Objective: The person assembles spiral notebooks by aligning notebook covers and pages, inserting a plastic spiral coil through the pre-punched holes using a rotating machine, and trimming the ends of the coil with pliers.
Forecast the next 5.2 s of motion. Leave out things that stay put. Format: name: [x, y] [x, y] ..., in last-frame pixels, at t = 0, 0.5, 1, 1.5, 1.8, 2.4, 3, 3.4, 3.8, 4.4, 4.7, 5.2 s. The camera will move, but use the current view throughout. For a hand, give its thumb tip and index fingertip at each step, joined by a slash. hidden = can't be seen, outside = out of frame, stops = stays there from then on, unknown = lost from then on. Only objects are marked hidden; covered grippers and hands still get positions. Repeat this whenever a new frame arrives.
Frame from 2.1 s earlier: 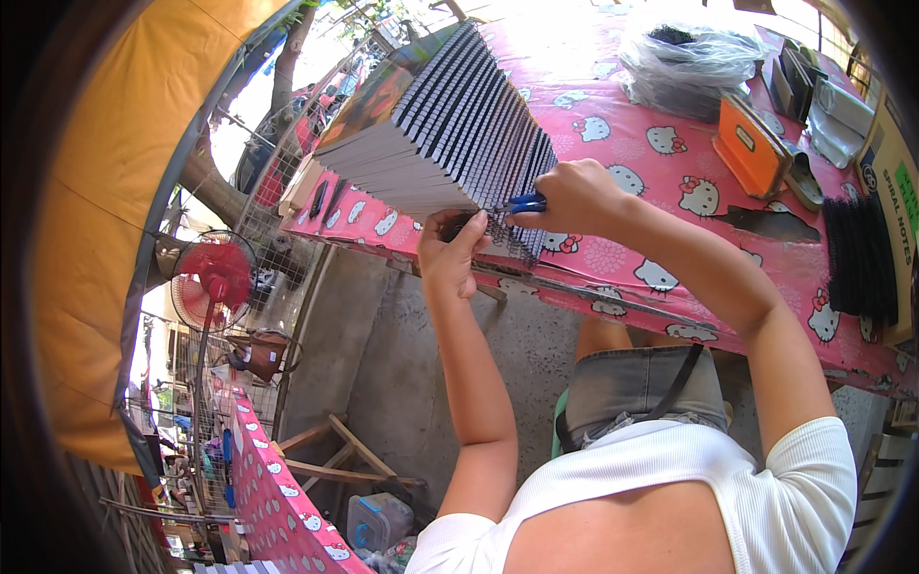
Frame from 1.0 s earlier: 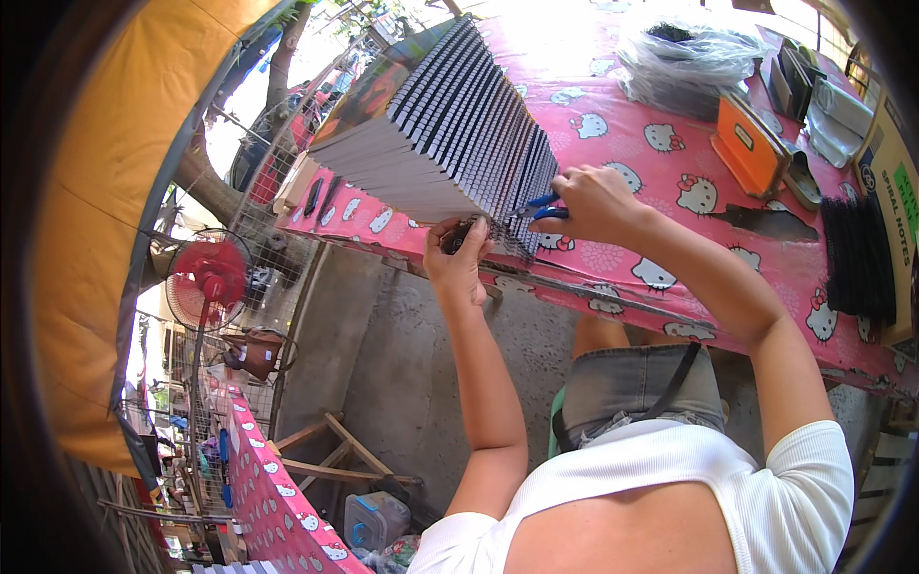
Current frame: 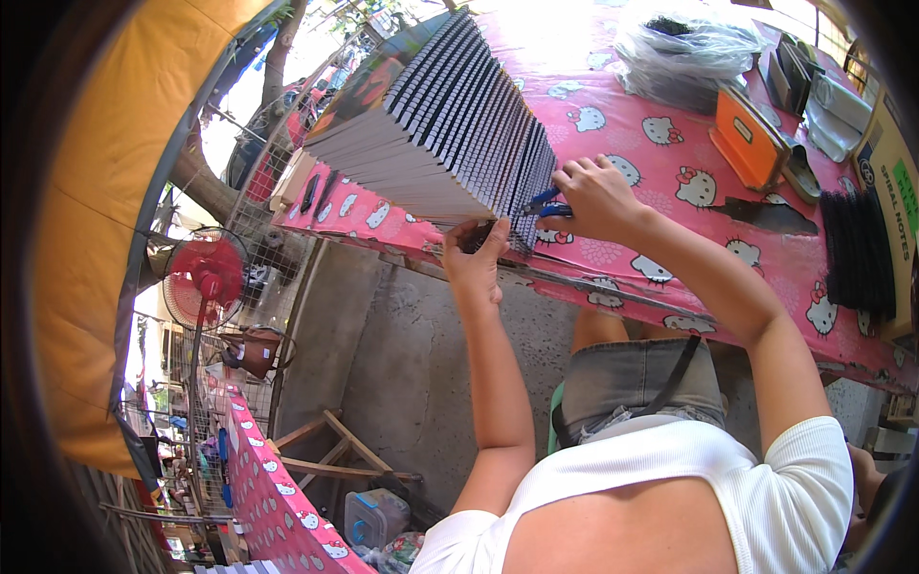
blue-handled cutting pliers: [544, 205] [530, 211] [540, 220] [541, 227] [542, 221] [547, 220] [549, 227] [545, 227] [551, 228] [549, 235] [555, 231] [559, 233]
bunch of black coil offcuts: [474, 235] [475, 237] [479, 240] [480, 242] [484, 245] [491, 246] [490, 250] [494, 251] [495, 255] [503, 258] stops
left hand: [501, 223]/[474, 222] [500, 226]/[475, 224] [505, 229]/[481, 227] [504, 231]/[483, 229] [503, 231]/[485, 231] [513, 235]/[489, 233] [514, 241]/[489, 236] [516, 240]/[489, 235] [516, 242]/[493, 241] [521, 247]/[499, 246] stops
right hand: [537, 221]/[567, 192] [536, 231]/[570, 206] [539, 239]/[577, 218] [539, 243]/[575, 224] [536, 234]/[567, 204] [547, 240]/[564, 204] [552, 250]/[580, 224] [544, 243]/[568, 216] [548, 237]/[568, 207] [549, 249]/[571, 222] [555, 248]/[572, 215] [554, 242]/[578, 215]

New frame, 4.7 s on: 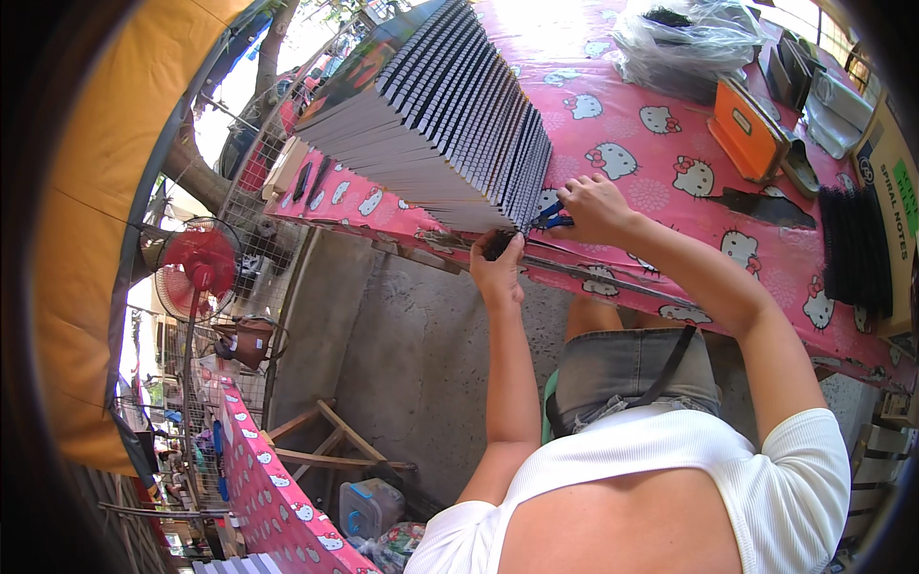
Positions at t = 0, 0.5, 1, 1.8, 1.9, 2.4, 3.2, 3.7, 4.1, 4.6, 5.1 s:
blue-handled cutting pliers: [550, 218] [554, 219] [552, 224] [552, 228] [567, 220] [651, 172] [637, 197] [648, 190] [576, 172] [462, 113] [468, 120]
bunch of black coil offcuts: [497, 244] [497, 247] [500, 251] [508, 247] [511, 245] [580, 213] hidden hidden hidden hidden hidden
left hand: [519, 234]/[496, 230] [516, 236]/[495, 235] [518, 239]/[497, 239] [526, 242]/[500, 236] [528, 244]/[502, 235] [603, 204]/[581, 196] [699, 26]/[690, 8] [728, 45]/[722, 23] outside [460, 44]/[451, 64] [462, 43]/[448, 78]
right hand: [550, 234]/[568, 202] [549, 229]/[574, 202] [547, 232]/[573, 206] [555, 245]/[582, 223] [564, 237]/[595, 221] [662, 146]/[632, 178] [639, 162]/[616, 194] [654, 159]/[628, 183] [572, 183]/[572, 164] [466, 100]/[473, 97] [474, 117]/[476, 105]

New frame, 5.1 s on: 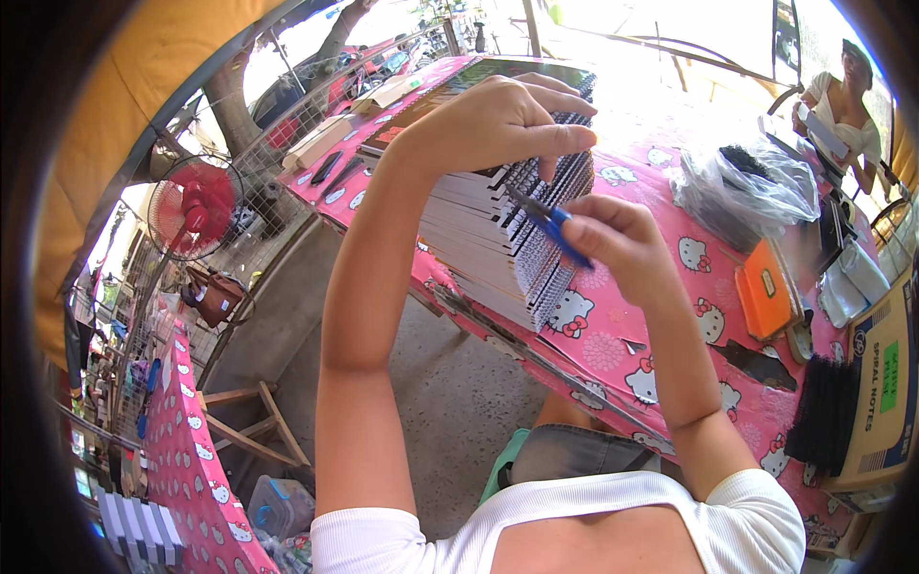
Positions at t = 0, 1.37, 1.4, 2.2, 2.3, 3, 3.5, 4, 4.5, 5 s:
blue-handled cutting pliers: [551, 222] [551, 234] [556, 235] [543, 251] [563, 252] [557, 252] [551, 254] [559, 257] [557, 255] [568, 262]
left hand: [590, 146]/[549, 166] [590, 164]/[536, 177] [590, 164]/[537, 177] [579, 164]/[536, 173] [577, 162]/[537, 172] [567, 161]/[538, 169] [563, 166]/[545, 166] [592, 55]/[577, 47] [594, 68]/[554, 79] [593, 69]/[565, 77]
right hand: [562, 226]/[563, 207] [547, 251]/[567, 215] [551, 246]/[562, 218] [560, 267]/[558, 243] [557, 271]/[577, 228] [556, 266]/[579, 227] [552, 270]/[567, 241] [556, 277]/[580, 233] [554, 269]/[575, 233] [566, 284]/[583, 241]

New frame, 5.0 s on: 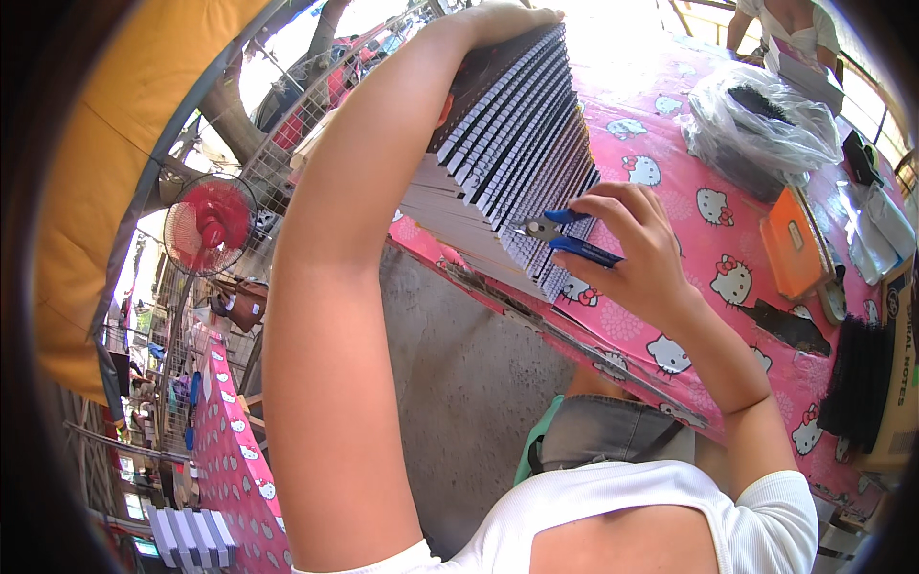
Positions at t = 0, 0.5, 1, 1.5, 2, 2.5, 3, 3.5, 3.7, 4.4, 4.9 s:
blue-handled cutting pliers: [561, 232] [562, 247] [552, 252] [547, 252] [557, 266] [556, 257] [562, 261] [560, 263] [561, 275] [558, 271] [567, 280]
left hand: [567, 21]/[542, 35] [542, 36]/[522, 37] [532, 42]/[515, 38] [524, 44]/[512, 37] [519, 45]/[509, 36] [518, 40]/[510, 31] [519, 36]/[513, 28] [518, 29]/[515, 22] [516, 25]/[515, 18] [515, 6]/outside [520, 10]/outside
right hand: [562, 256]/[574, 208] [556, 266]/[569, 229] [553, 265]/[564, 242] [555, 259]/[559, 257] [556, 255]/[560, 263] [556, 267]/[562, 247] [559, 275]/[569, 252] [559, 280]/[571, 244] [562, 262]/[565, 275] [557, 282]/[573, 272] [560, 266]/[575, 279]

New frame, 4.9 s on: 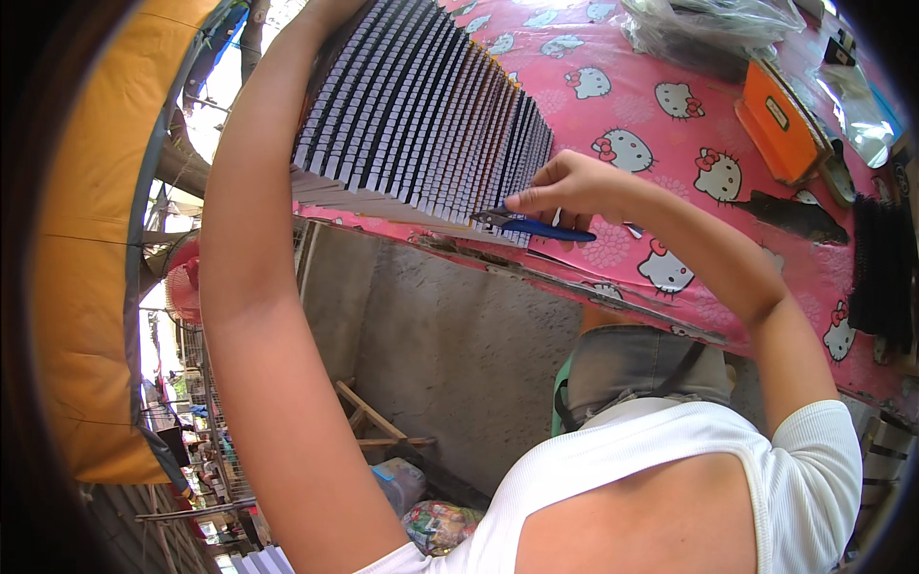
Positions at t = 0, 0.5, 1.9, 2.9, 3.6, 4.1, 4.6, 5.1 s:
blue-handled cutting pliers: [527, 221] [533, 224] [542, 227] [544, 226] [559, 242] [582, 224] [594, 221] [606, 231]
left hand: outside outside outside outside outside outside/[385, 2] outside outside/[379, 7]
right hand: [512, 210]/[538, 217] [520, 215]/[538, 212] [536, 223]/[549, 219] [537, 235]/[548, 216] [539, 226]/[560, 235] [581, 243]/[579, 204] [592, 239]/[587, 189] unknown

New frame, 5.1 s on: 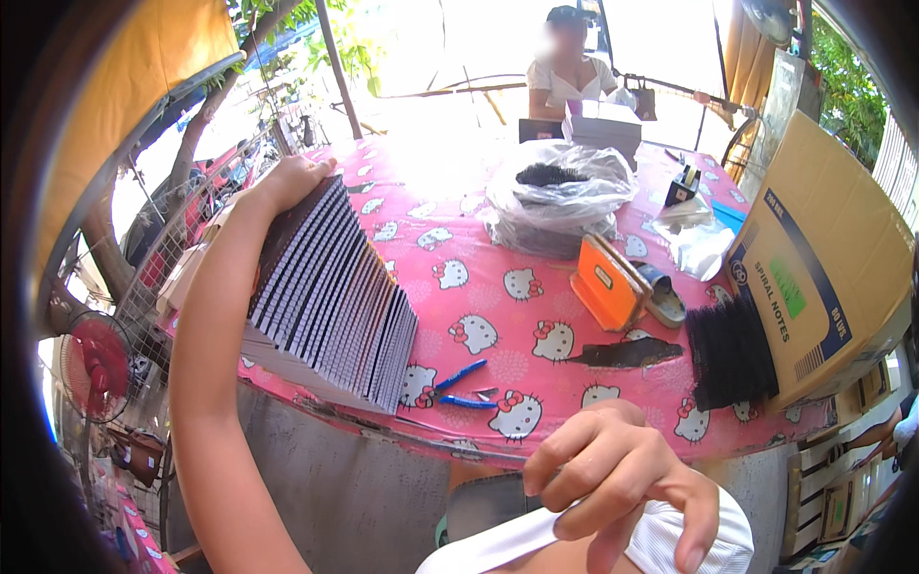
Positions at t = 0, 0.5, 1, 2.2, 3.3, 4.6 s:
blue-handled cutting pliers: [455, 390] [455, 390] [455, 390] [380, 396] [394, 396] [389, 397]
left hand: [338, 159]/[317, 177] [334, 159]/[313, 178] [352, 155]/[328, 170] [337, 152]/[337, 152] stops
right hand: [608, 573]/outside [609, 538]/[619, 524] [448, 393]/[439, 337] [430, 398]/[422, 369] [420, 393]/[432, 383] [422, 396]/[431, 381]

